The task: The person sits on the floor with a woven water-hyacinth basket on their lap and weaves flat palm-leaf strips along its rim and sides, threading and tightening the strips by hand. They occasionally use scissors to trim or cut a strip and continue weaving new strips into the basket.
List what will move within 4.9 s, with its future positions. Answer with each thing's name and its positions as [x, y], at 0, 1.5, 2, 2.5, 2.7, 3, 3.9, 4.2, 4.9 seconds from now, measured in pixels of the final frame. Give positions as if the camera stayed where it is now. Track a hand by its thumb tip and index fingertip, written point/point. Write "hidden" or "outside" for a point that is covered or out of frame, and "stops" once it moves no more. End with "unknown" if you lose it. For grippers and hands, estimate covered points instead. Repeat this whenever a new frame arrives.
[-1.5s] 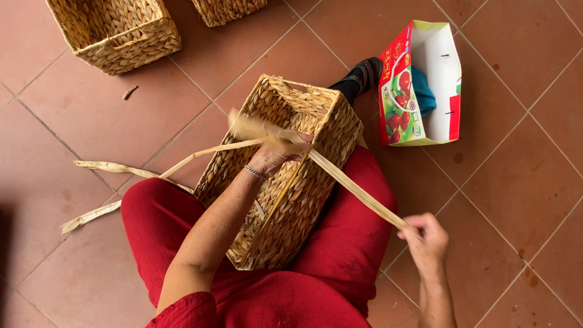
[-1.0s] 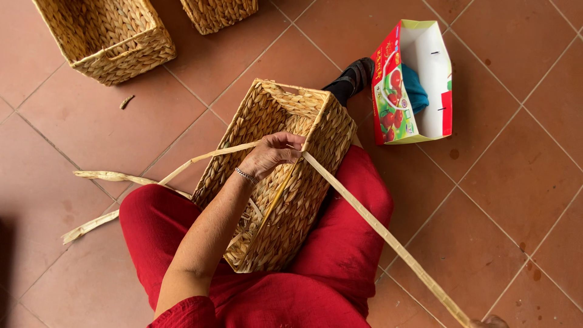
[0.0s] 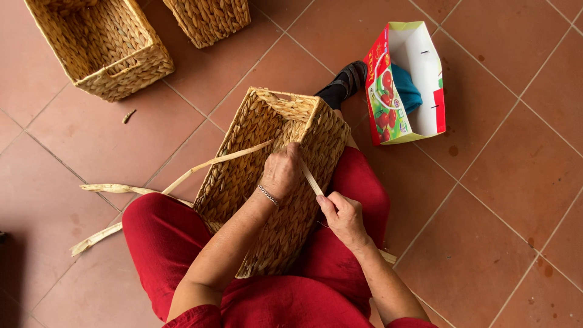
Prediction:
rectangular woven basket: [271, 182] [272, 179] [272, 180] [276, 178] [279, 177] [276, 177] [274, 176] [275, 176] [278, 172]
long flat palm-leaf strip: [317, 190] [158, 143] [153, 147] [115, 125] [223, 121] [235, 125] [240, 120] [250, 113] [272, 133]
left hand: [295, 154]/[296, 145] [96, 124]/[81, 121] [89, 149]/[72, 129] [118, 124]/[146, 131] [246, 136]/[253, 142] [284, 156]/[285, 154] [291, 156]/[291, 146] [291, 155]/[292, 149] [306, 157]/[309, 154]
right hand: [321, 197]/[331, 209] [299, 160]/[298, 134] [301, 165]/[305, 133] [303, 162]/[316, 128] [305, 161]/[317, 139] [301, 161]/[308, 156] [301, 162]/[303, 156] [302, 158]/[306, 158] [337, 186]/[339, 187]

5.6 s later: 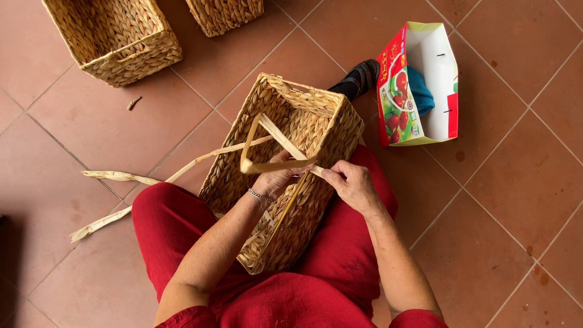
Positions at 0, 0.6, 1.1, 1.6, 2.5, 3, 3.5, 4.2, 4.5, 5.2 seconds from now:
long flat palm-leaf strip: [260, 123] [265, 124] [327, 178] [399, 238] [324, 191] [325, 197] [319, 207] [171, 130] [168, 139] [165, 124]
left hand: [309, 165]/[304, 155] [306, 169]/[304, 153] [299, 165]/[303, 149] [298, 163]/[296, 151] [294, 169]/[297, 149] [302, 169]/[301, 146] [279, 142]/[287, 147] [113, 104]/[100, 101] [110, 119]/[57, 103] [154, 113]/[187, 125]
right hand: [323, 172]/[328, 177] [326, 168]/[331, 183] [408, 235]/[402, 239] [484, 296]/[473, 300] [326, 200]/[335, 213] [334, 207]/[320, 218] [308, 154]/[307, 144] [311, 160]/[315, 132] [311, 159]/[322, 145] [311, 159]/[319, 157]

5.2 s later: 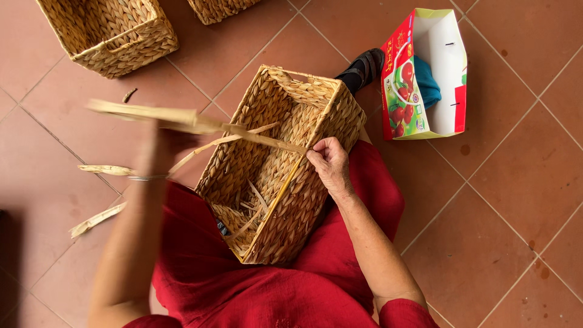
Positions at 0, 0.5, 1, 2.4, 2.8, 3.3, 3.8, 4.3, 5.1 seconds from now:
long flat palm-leaf strip: [155, 114] [210, 100] [257, 127] [237, 111] [300, 146] [366, 236] [320, 174] [314, 191] [214, 147]
left hand: [142, 103]/[179, 115] [281, 137]/[281, 138] [295, 152]/[298, 148] [300, 159]/[300, 141] [301, 159]/[296, 157] [298, 156]/[293, 153] [296, 160]/[293, 152] [298, 160]/[293, 158] [196, 128]/[210, 132]
right hand: [308, 152]/[316, 150] [307, 152]/[313, 150] [307, 152]/[313, 150] [331, 163]/[331, 163] [376, 224]/[375, 217] [439, 309]/[439, 300] [330, 191]/[340, 196] [316, 208]/[325, 220] [303, 149]/[304, 147]

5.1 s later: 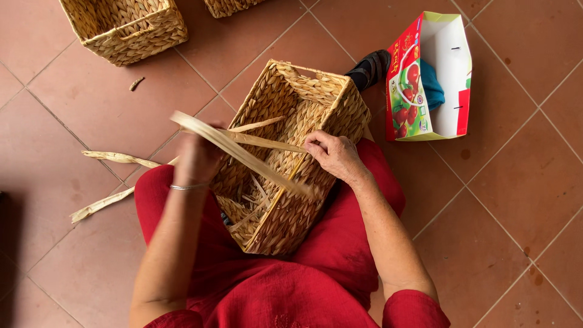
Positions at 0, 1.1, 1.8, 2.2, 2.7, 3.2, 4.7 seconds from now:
long flat palm-leaf strip: [219, 139] [178, 143] [238, 115] [244, 108] [266, 83] [243, 100] [377, 239]
left hand: [202, 120]/[214, 124] [65, 117]/[59, 119] [292, 155]/[294, 150] [300, 157]/[303, 153] [305, 157]/[302, 150] [301, 154]/[303, 153] [304, 161]/[303, 155]
right hand: [307, 146]/[308, 143] [312, 158]/[322, 133] [309, 158]/[315, 156] [309, 159]/[316, 157] [309, 160]/[313, 157] [310, 162]/[313, 161] [450, 301]/[461, 286]

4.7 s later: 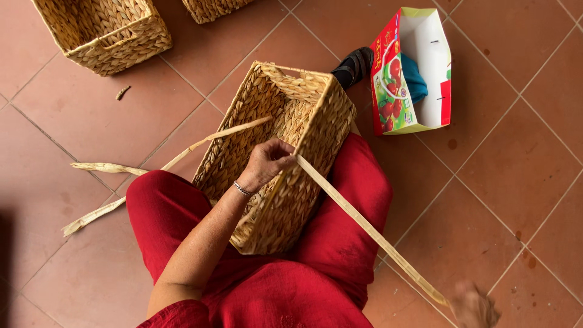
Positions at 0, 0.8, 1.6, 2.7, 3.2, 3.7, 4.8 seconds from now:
rectangular woven basket: [274, 159] [276, 157] [275, 154] [280, 140] [281, 142] [281, 151] [282, 153]
long flat palm-leaf strip: [373, 233] [304, 187] [298, 213] [229, 160] [229, 162] [232, 166] [244, 139]
short thin palm-leaf strip: hidden hidden hidden [215, 212] [195, 226] [211, 236] [211, 236]
left hand: [294, 159]/[293, 153] [293, 162]/[286, 161] [263, 149]/[274, 153] [244, 212]/[244, 210] [222, 249]/[225, 251] [246, 174]/[247, 147] [269, 158]/[270, 151]
right hand: [449, 289]/[458, 274] [303, 197]/[313, 208] [295, 153]/[293, 144] [299, 151]/[301, 139] [299, 153]/[300, 140] [305, 163]/[315, 131] [299, 168]/[316, 145]

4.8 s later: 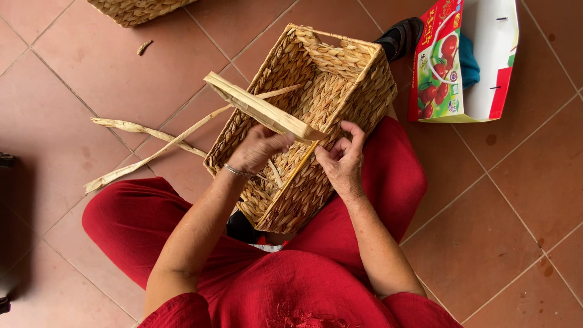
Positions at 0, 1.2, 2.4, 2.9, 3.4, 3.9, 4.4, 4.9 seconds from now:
long flat palm-leaf strip: [260, 108] [263, 97] [385, 220] [330, 163] [327, 182] [319, 196] [166, 112] [163, 105]
left hand: [286, 133]/[287, 126] [306, 148]/[307, 124] [311, 150]/[303, 135] [307, 146]/[305, 136] [307, 153]/[306, 135] [282, 132]/[291, 134] [142, 100]/[149, 95] [114, 90]/[75, 68]
right hand: [319, 149]/[342, 125] [317, 153]/[323, 150] [460, 293]/[470, 295] [335, 179]/[343, 185] [330, 201]/[333, 214] [322, 145]/[319, 126] [318, 146]/[316, 129] [318, 151]/[324, 124]

